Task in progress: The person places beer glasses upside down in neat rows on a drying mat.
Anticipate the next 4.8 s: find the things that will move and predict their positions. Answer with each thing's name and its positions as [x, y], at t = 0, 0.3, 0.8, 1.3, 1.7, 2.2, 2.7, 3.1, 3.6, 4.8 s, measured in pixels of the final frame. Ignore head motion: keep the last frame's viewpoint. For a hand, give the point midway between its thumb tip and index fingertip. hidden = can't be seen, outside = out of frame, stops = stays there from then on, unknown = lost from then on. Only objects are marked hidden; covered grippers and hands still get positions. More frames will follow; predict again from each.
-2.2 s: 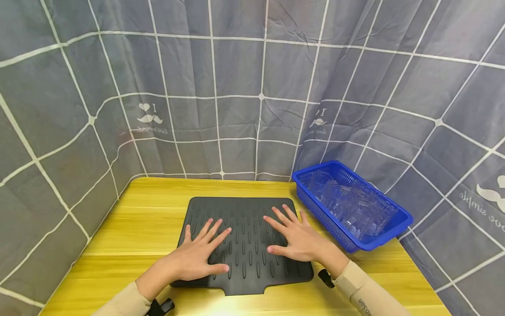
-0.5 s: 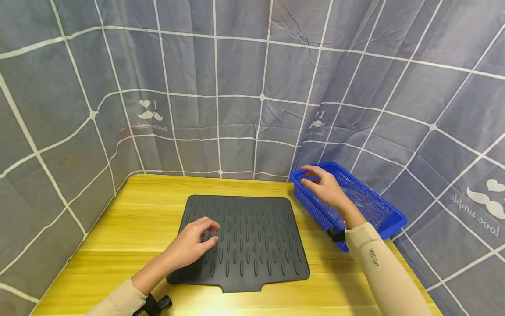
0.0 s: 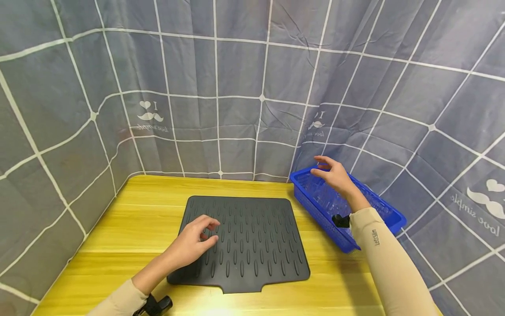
clear ribbed beer glass: [316, 186] [316, 186] [316, 186] [316, 186] [316, 186] [316, 184] [316, 184] [315, 181] [314, 176] [301, 170]
right hand: [310, 164] [312, 165] [311, 171] [310, 174] [313, 173] [313, 178] [313, 178] [312, 172] [314, 164] [313, 157]

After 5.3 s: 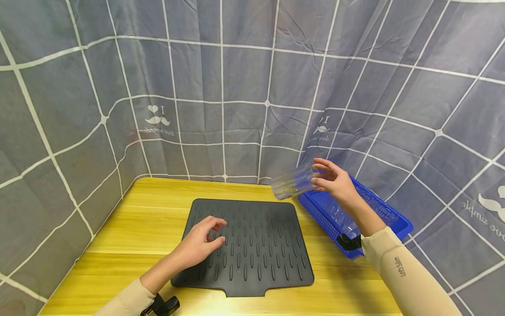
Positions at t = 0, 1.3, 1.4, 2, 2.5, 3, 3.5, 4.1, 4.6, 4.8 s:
clear ribbed beer glass: [295, 182] [265, 207] [263, 209] [254, 214] [252, 215] [252, 216] [246, 213] [227, 205] [218, 196] [216, 194]
left hand: [224, 233] [233, 222] [234, 220] [235, 217] [233, 217] [232, 215] [229, 211] [212, 198] [210, 188] [209, 185]
right hand: [310, 170] [285, 197] [282, 199] [273, 204] [272, 207] [270, 208] [269, 209] [272, 214] [275, 217] [276, 219]

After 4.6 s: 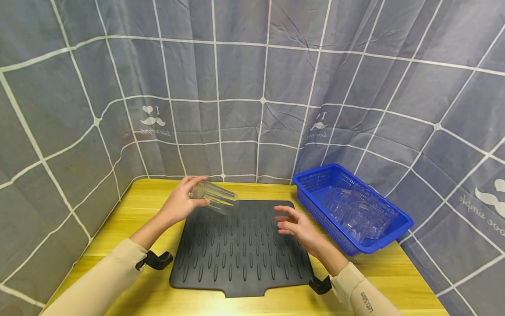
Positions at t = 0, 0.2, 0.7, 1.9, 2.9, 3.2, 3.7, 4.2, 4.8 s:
left hand: [206, 189] [206, 186] [206, 186] [208, 185] [210, 183] [211, 183] [210, 184] [218, 190] [228, 207]
right hand: [274, 216] [274, 219] [272, 230] [274, 231] [274, 232] [275, 232] [275, 231] [277, 227] [282, 221]

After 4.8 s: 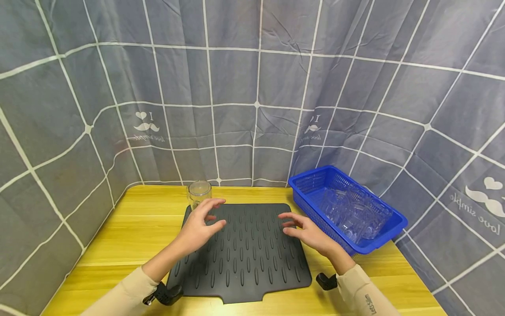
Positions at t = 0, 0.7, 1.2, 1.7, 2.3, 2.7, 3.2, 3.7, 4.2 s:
left hand: [224, 212] [225, 216] [227, 221] [229, 228] [231, 229] [233, 230] [230, 233] stops
right hand: [278, 224] [281, 219] [284, 213] [299, 195] [314, 176] [322, 171] [327, 173] [331, 179] [329, 189]

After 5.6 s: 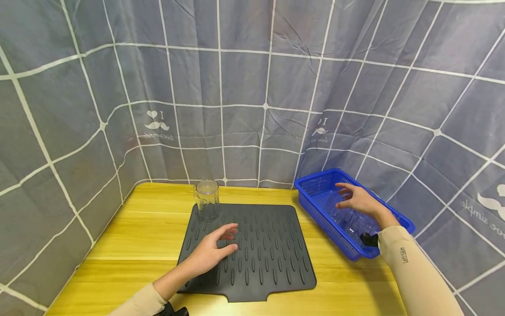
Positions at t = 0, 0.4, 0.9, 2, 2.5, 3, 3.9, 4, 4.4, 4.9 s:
clear ribbed beer glass: [338, 203] [337, 199] [335, 195] [323, 193] [315, 198] [309, 205] [296, 217] [294, 217] [285, 221] [272, 226]
left hand: [236, 235] [235, 234] [235, 234] [238, 234] [240, 235] [242, 234] [247, 234] [247, 234] [248, 233] [251, 229]
right hand: [332, 196] [335, 190] [338, 182] [334, 178] [329, 183] [323, 190] [312, 204] [310, 205] [301, 208] [289, 213]

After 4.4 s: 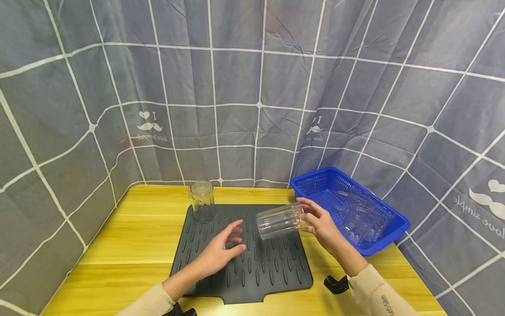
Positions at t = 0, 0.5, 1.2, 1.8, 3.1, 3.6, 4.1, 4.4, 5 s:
clear ribbed beer glass: [280, 221] [267, 226] [262, 229] [261, 228] [249, 216] [244, 205] [242, 201] [240, 201] [236, 200]
left hand: [243, 233] [246, 229] [244, 229] [242, 228] [237, 208] [238, 195] [240, 190] stops
right hand: [296, 207] [284, 213] [277, 216] [277, 217] [284, 221] [283, 226] [281, 230] stops

